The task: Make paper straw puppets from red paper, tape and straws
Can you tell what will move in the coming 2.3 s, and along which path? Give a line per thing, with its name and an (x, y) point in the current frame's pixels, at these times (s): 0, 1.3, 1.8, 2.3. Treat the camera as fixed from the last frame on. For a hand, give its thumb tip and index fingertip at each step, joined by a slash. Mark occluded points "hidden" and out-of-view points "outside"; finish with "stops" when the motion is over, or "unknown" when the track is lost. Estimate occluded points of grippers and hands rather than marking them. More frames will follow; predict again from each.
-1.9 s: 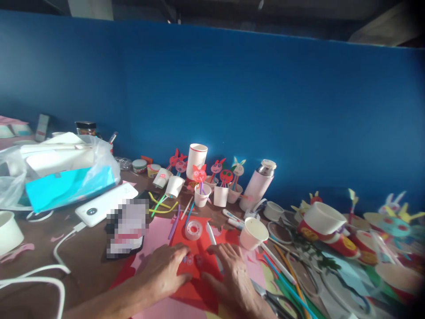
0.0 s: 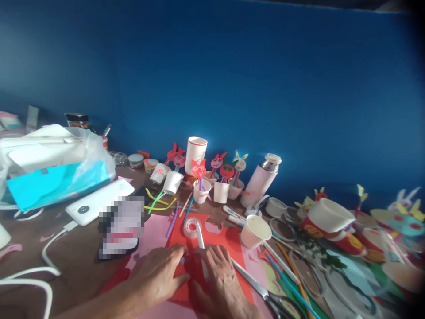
left hand: (183, 274)/(185, 256) (180, 276)/(187, 257) (179, 270)/(189, 257) (181, 262)/(186, 256)
right hand: (199, 278)/(192, 262) (195, 280)/(191, 252) (196, 282)/(193, 255) (197, 286)/(194, 261)

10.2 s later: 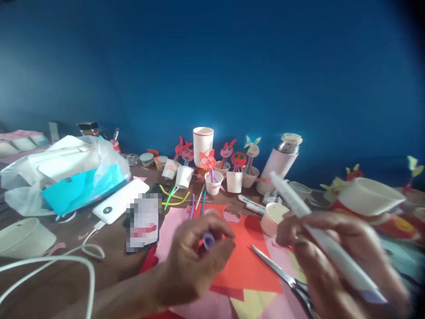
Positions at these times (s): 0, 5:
small purple pen cap: (209, 241) (214, 276)
left hand: (230, 241)/(233, 250) (230, 283)/(233, 286)

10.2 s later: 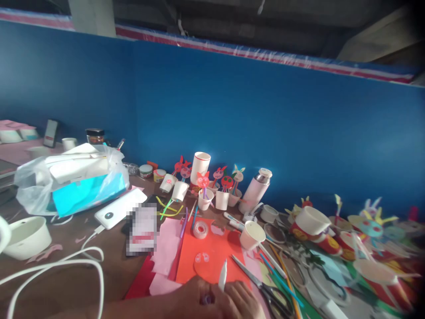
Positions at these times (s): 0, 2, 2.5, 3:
left hand: (226, 318)/outside (212, 302)/(210, 290) (209, 296)/(204, 296) (206, 294)/(207, 292)

